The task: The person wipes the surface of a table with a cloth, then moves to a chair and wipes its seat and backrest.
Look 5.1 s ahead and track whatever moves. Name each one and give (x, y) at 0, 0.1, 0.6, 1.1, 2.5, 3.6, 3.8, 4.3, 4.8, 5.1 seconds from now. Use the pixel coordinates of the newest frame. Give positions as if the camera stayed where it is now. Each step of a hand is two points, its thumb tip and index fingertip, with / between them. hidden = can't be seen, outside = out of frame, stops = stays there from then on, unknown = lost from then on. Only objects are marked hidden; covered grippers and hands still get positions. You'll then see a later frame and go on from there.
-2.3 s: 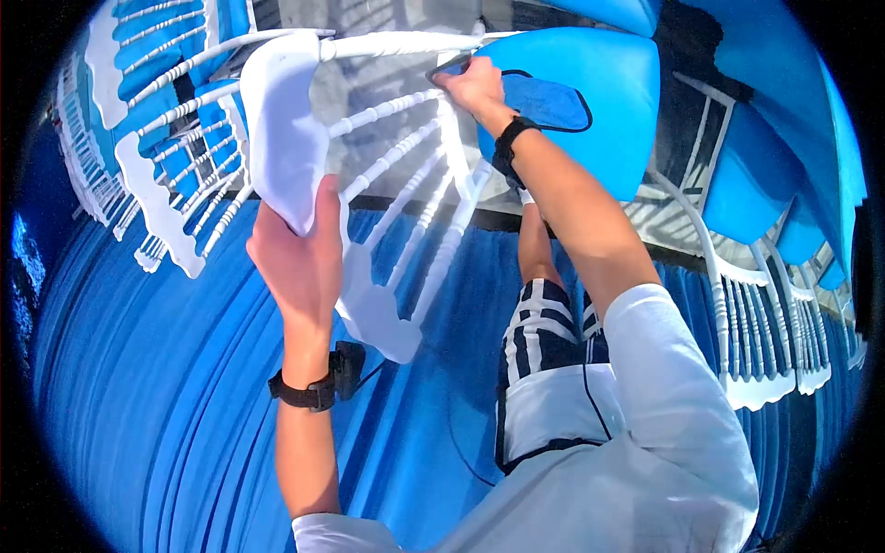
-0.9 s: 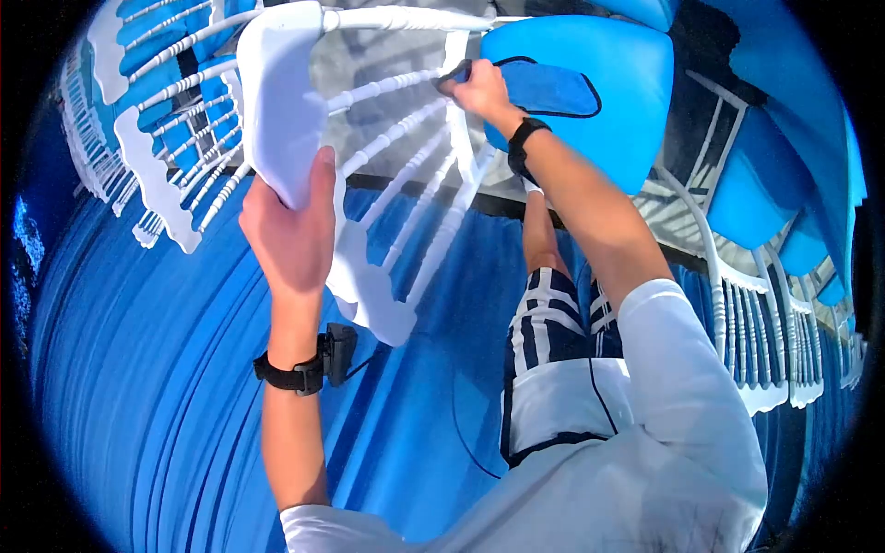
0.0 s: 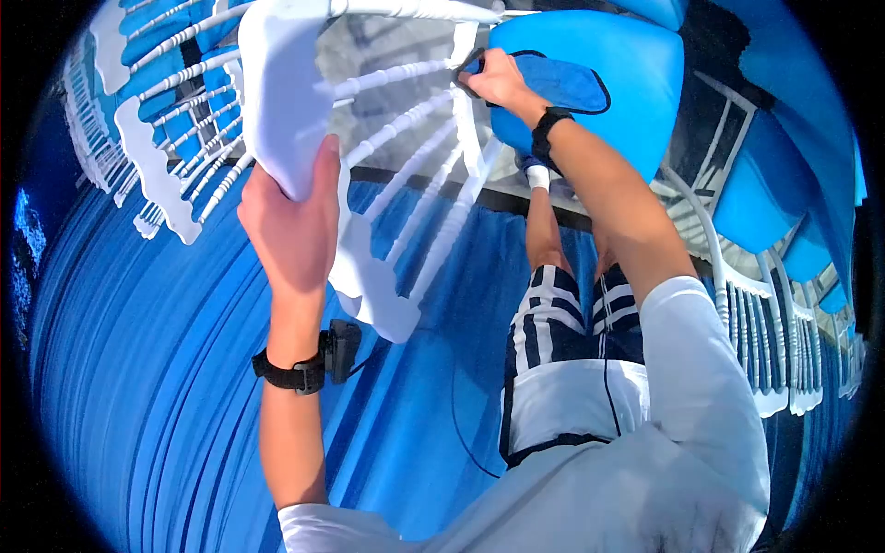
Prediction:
blue cloth with black trim: (553, 82) (553, 83) (550, 83) (545, 85) (545, 86) (539, 89) (540, 89) (535, 101) stops
right hand: (457, 77)/(473, 70) (456, 75)/(473, 71) (455, 77)/(468, 78) (451, 106)/(471, 99) (469, 126)/(473, 110) (453, 130)/(468, 123) (462, 131)/(476, 124) (462, 154)/(482, 146) (473, 152)/(484, 141) (463, 155)/(476, 147)

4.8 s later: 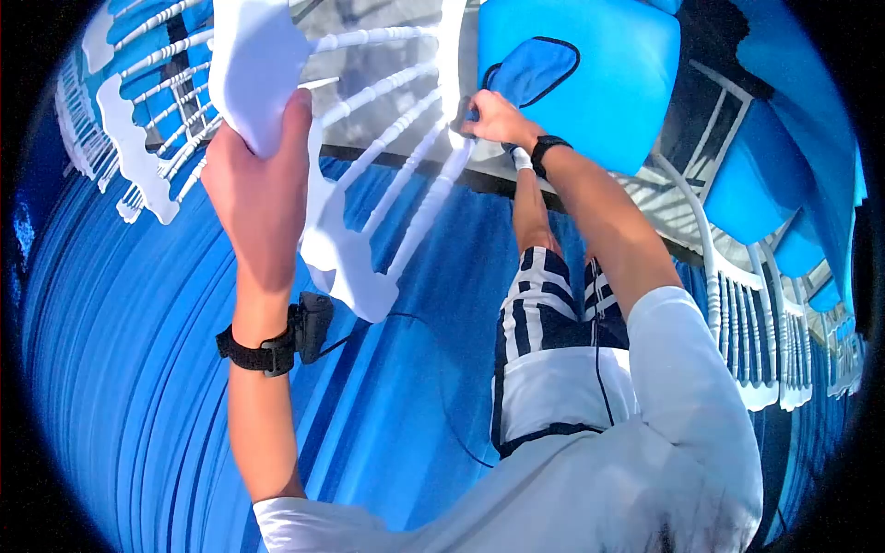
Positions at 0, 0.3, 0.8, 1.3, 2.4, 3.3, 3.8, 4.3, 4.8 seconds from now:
blue cloth with black trim: (527, 75) (526, 76) (525, 76) (524, 76) (526, 74) (611, 32) (609, 23) (530, 1) (516, 4)
left hand: (302, 96)/(284, 113) (302, 97)/(285, 113) (301, 96)/(285, 108) (302, 93)/(281, 107) (297, 95)/(274, 105) (232, 184)/(175, 191) (579, 52)/(555, 29) (549, 5)/outside (545, 18)/outside
right hand: (458, 126)/(470, 116) (448, 129)/(462, 122) (458, 143)/(468, 130) (456, 140)/(469, 127) (484, 133)/(483, 124) (623, 76)/(614, 17) (612, 53)/(606, 2) (533, 54)/(540, 13) (515, 64)/(512, 24)

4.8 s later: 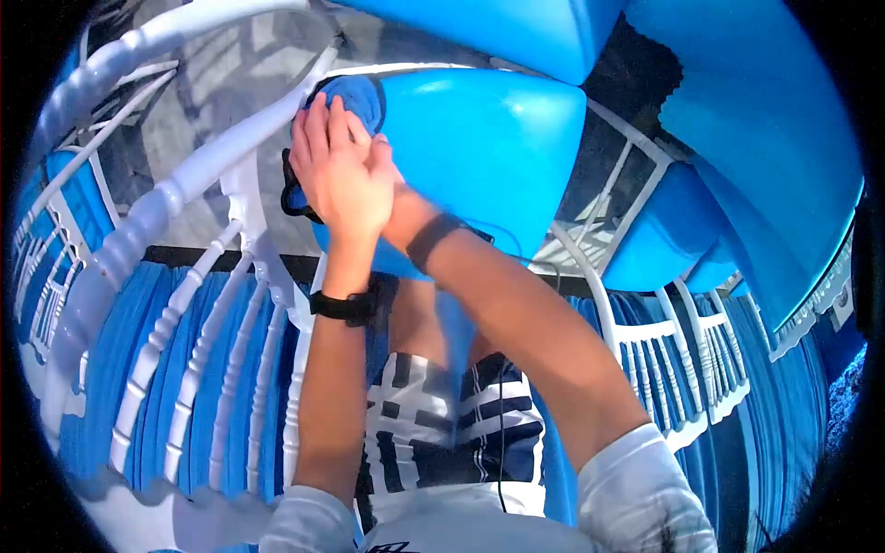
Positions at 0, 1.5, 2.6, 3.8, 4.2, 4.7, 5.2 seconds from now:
blue cloth with black trim: (339, 118) (544, 187) (479, 258) (413, 259) (416, 183) (318, 164) (324, 220)
left hand: (377, 138)/(335, 99) (425, 170)/(378, 138) (425, 171)/(381, 139) (463, 288)/(442, 255) (476, 229)/(460, 182) (335, 198)/(303, 181) (344, 253)/(321, 239)
right hand: (349, 203)/(336, 148) (528, 221)/(563, 165) (489, 299)/(457, 278) (442, 297)/(431, 263) (413, 231)/(402, 184) (316, 216)/(304, 195) (335, 248)/(322, 238)

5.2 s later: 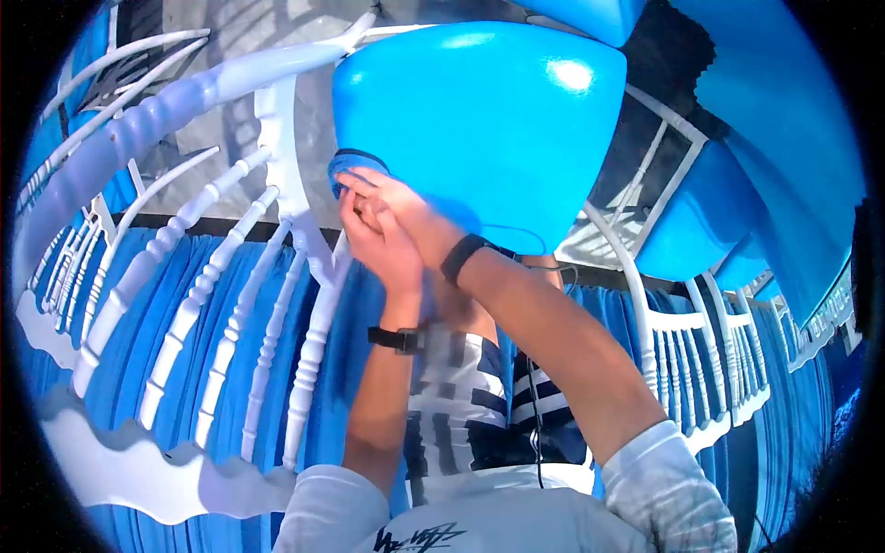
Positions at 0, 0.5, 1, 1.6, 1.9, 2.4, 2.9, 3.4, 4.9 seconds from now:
blue cloth with black trim: (357, 174) (457, 220) (572, 161) outside hidden hidden hidden hidden hidden
left hand: (378, 201)/(354, 189) (410, 180)/(399, 167) (455, 19)/(448, 25) (450, 30)/(445, 28) (453, 37)/(443, 29) (451, 38)/(438, 33) (446, 23)/(437, 19) outside outside
right hand: (366, 204)/(354, 193) (473, 263)/(453, 242) (568, 214)/(566, 161) outside unknown

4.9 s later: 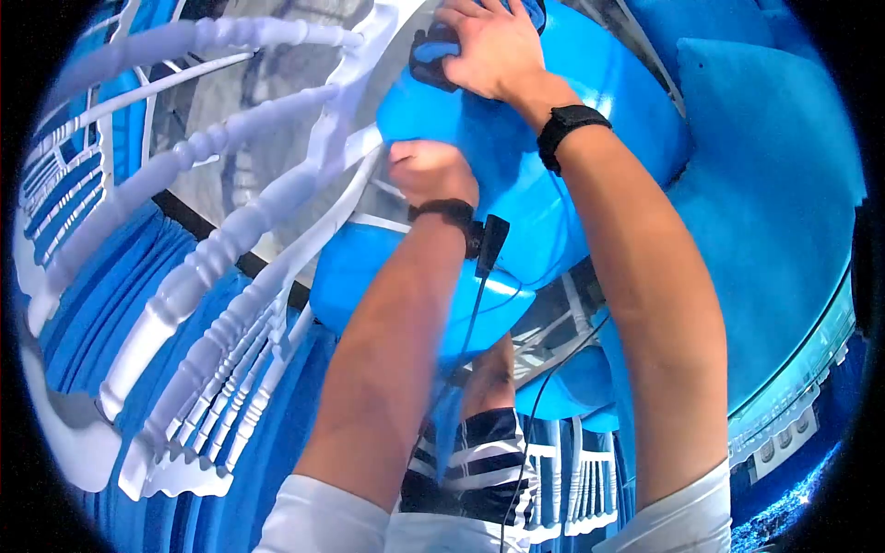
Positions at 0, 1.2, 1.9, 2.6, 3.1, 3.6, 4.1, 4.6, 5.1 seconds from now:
blue cloth with black trim: (463, 35) (511, 82) (585, 78) (452, 271) (607, 145) (478, 289) (539, 113) (540, 246) (687, 198)
left hand: (391, 158)/(419, 163) (453, 241)/(436, 197) (405, 265)/(388, 221) (440, 290)/(430, 253) (568, 297)/(572, 234) (470, 295)/(468, 243) (454, 270)/(445, 216) (475, 215)/(469, 171) (525, 194)/(516, 146)
right hand: (444, 52)/(443, 9) (517, 130)/(497, 71) (577, 90)/(594, 46) (458, 284)/(461, 237) (604, 160)/(621, 115) (490, 325)/(478, 293) (518, 117)/(533, 71) (544, 258)/(555, 234) (661, 155)/(687, 138)

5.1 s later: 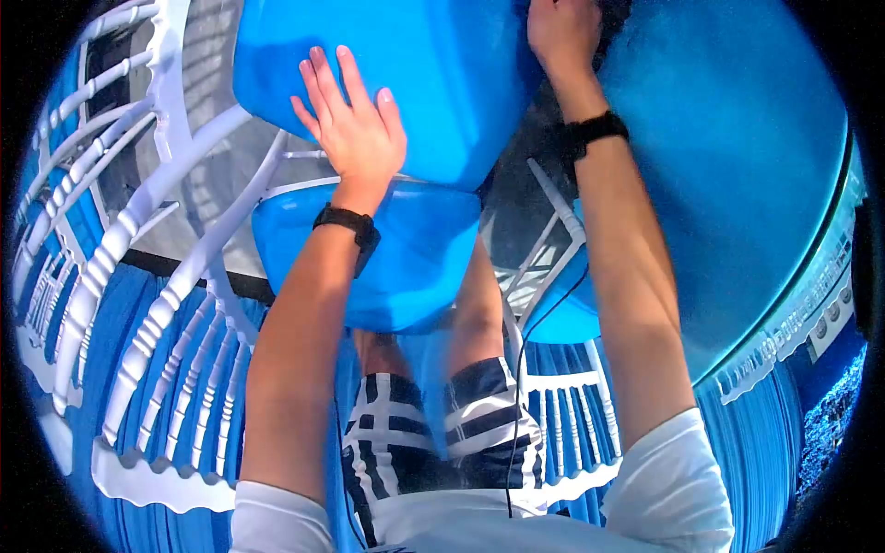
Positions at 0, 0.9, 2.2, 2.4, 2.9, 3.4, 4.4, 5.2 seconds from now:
blue cloth with black trim: (603, 17) (440, 204) (469, 407) (452, 436) outside outside outside (142, 546)
left hand: (386, 86)/(344, 44) (392, 97)/(356, 48) outside/(431, 552) (371, 552)/(367, 542) outside outside outside (144, 537)/(139, 534)
right hand: outside (462, 251)/(461, 202) (465, 422)/(456, 406) (465, 451)/(457, 427) outside outside outside outside

